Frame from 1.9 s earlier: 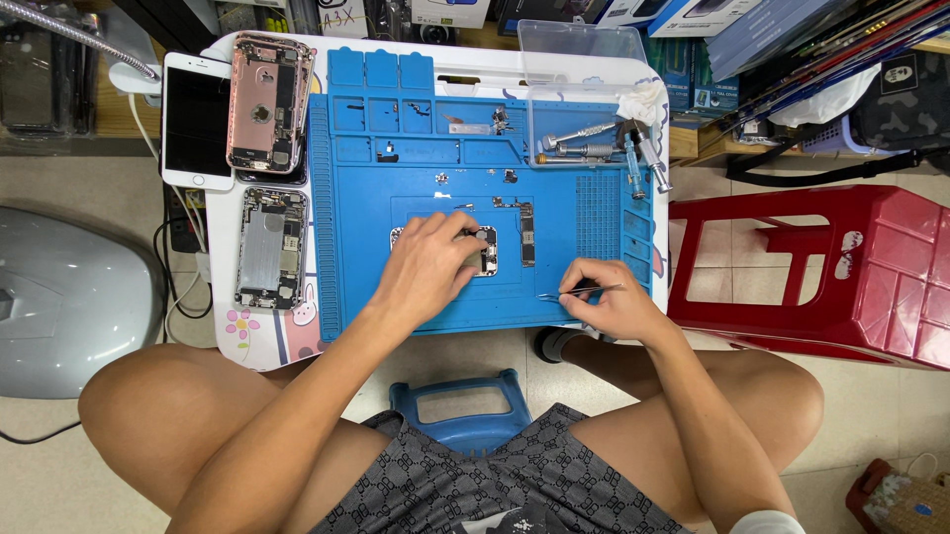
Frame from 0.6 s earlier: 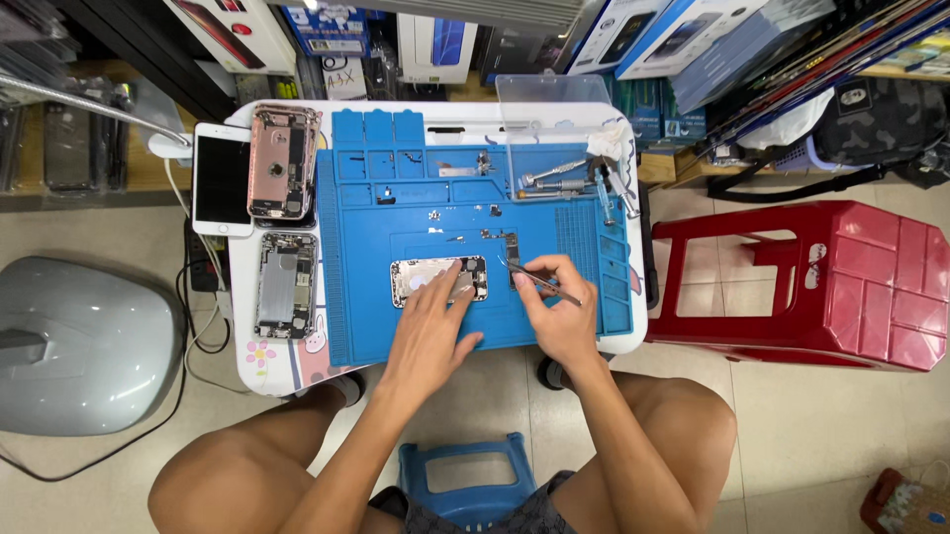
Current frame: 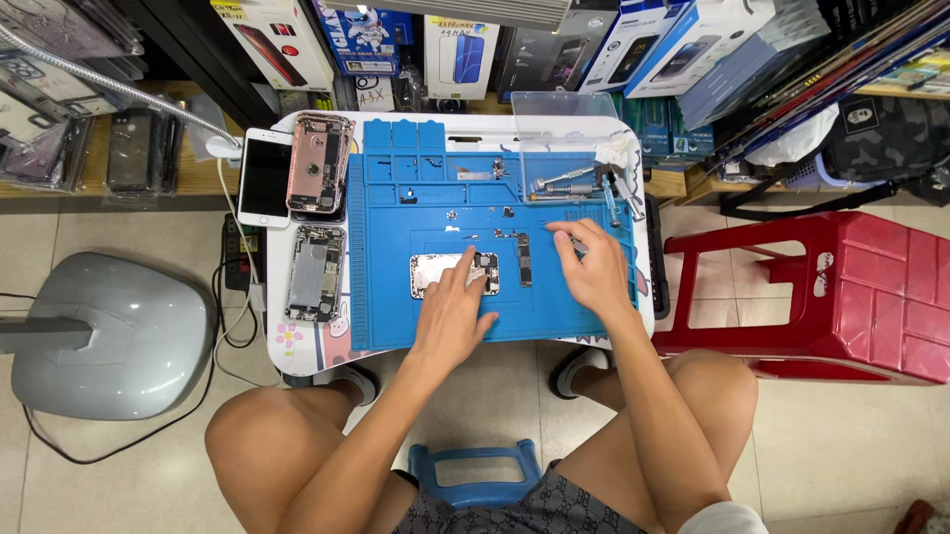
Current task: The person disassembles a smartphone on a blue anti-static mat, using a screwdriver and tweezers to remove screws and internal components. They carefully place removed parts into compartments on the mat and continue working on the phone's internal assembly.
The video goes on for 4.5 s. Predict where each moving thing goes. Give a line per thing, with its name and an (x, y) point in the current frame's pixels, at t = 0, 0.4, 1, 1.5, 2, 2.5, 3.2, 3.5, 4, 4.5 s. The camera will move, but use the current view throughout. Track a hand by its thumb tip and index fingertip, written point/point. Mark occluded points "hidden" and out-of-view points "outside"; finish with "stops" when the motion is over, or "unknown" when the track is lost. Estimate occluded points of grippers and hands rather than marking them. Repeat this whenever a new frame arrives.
metal tweezers: (576, 245) (568, 238) (541, 247) stops
grey precision screwdriver: (625, 190) (625, 190) (625, 190) (626, 193) (640, 190) (556, 239) (498, 263) stops
left hand: (493, 316)/(482, 282) (489, 312)/(477, 282) (485, 330)/(477, 284) (489, 341)/(479, 289) (486, 339)/(478, 283) (486, 331)/(477, 279) stops
right hand: (563, 231)/(547, 229) (568, 259)/(555, 249) (560, 270)/(562, 245) (630, 199)/(645, 193) (638, 193)/(644, 182) (552, 227)/(550, 232) (494, 259)/(501, 262) stops

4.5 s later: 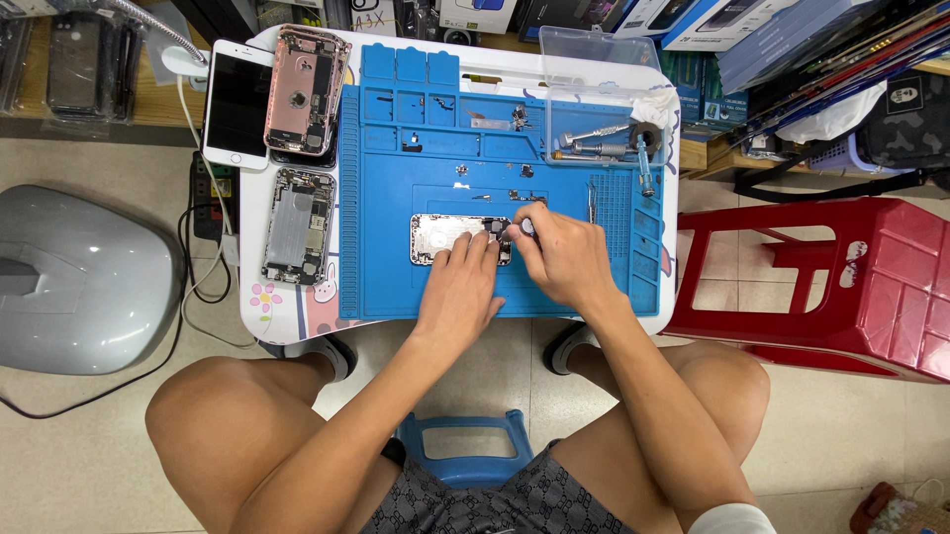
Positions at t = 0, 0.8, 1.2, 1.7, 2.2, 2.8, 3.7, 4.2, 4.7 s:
grey precision screwdriver: (520, 228) (519, 229) (522, 231) (513, 228) (506, 225) stops

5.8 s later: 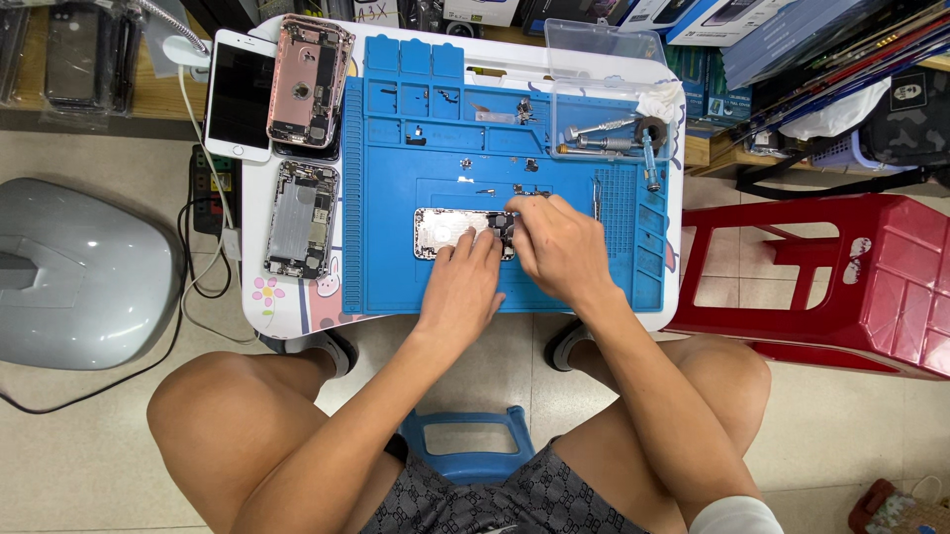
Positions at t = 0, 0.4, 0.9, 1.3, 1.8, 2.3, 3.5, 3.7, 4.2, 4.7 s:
grey precision screwdriver: (506, 218) (508, 217) (518, 219) (534, 209) (711, 124) (676, 147) stops
small black phone component: (503, 221) (503, 221) (503, 221) (503, 221) (503, 221) (503, 221) (505, 221) (505, 223) (500, 222) (502, 241)
left hand: (499, 297)/(495, 243) (499, 296)/(496, 242) (501, 293)/(495, 244) (502, 283)/(496, 239) (491, 234)/(498, 215) (492, 225)/(503, 215) (497, 222)/(502, 218) (498, 221)/(503, 217) (487, 233)/(495, 212) (497, 247)/(506, 229)
right hand: (518, 216)/(511, 212) (514, 217)/(511, 211) (528, 215)/(521, 216) (551, 198)/(541, 200) (723, 135)/(731, 119) (679, 159)/(685, 140) (524, 234)/(518, 226) (519, 229)/(514, 219) (518, 229)/(519, 224) (512, 247)/(506, 247)

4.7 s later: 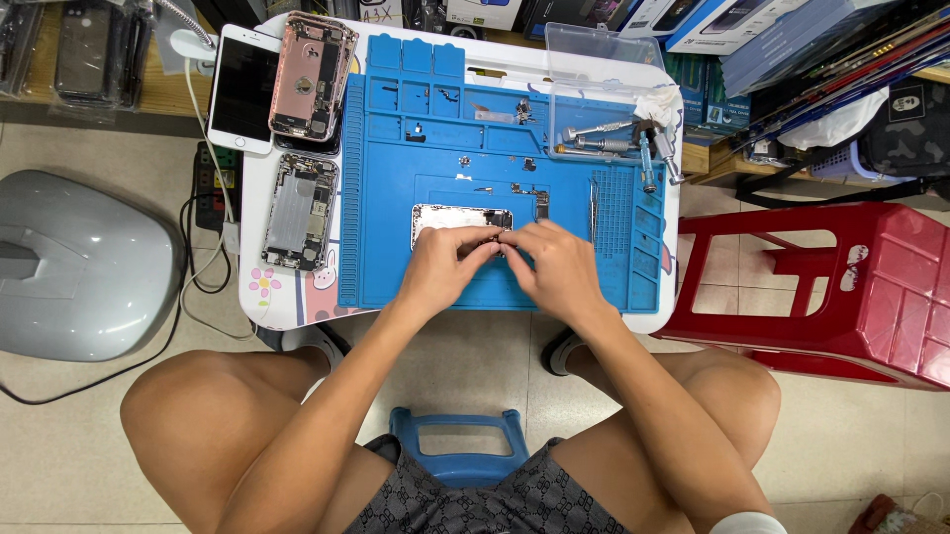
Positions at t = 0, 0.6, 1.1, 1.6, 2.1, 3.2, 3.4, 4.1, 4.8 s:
metal tweezers: (592, 212) (592, 212) (595, 195) (555, 217) (536, 225) (537, 235) stops
right hand: (507, 243)/(501, 243) (598, 200)/(615, 186) (598, 208)/(606, 207) (552, 214)/(526, 216) (524, 229)/(507, 231) (516, 225)/(500, 219) stops

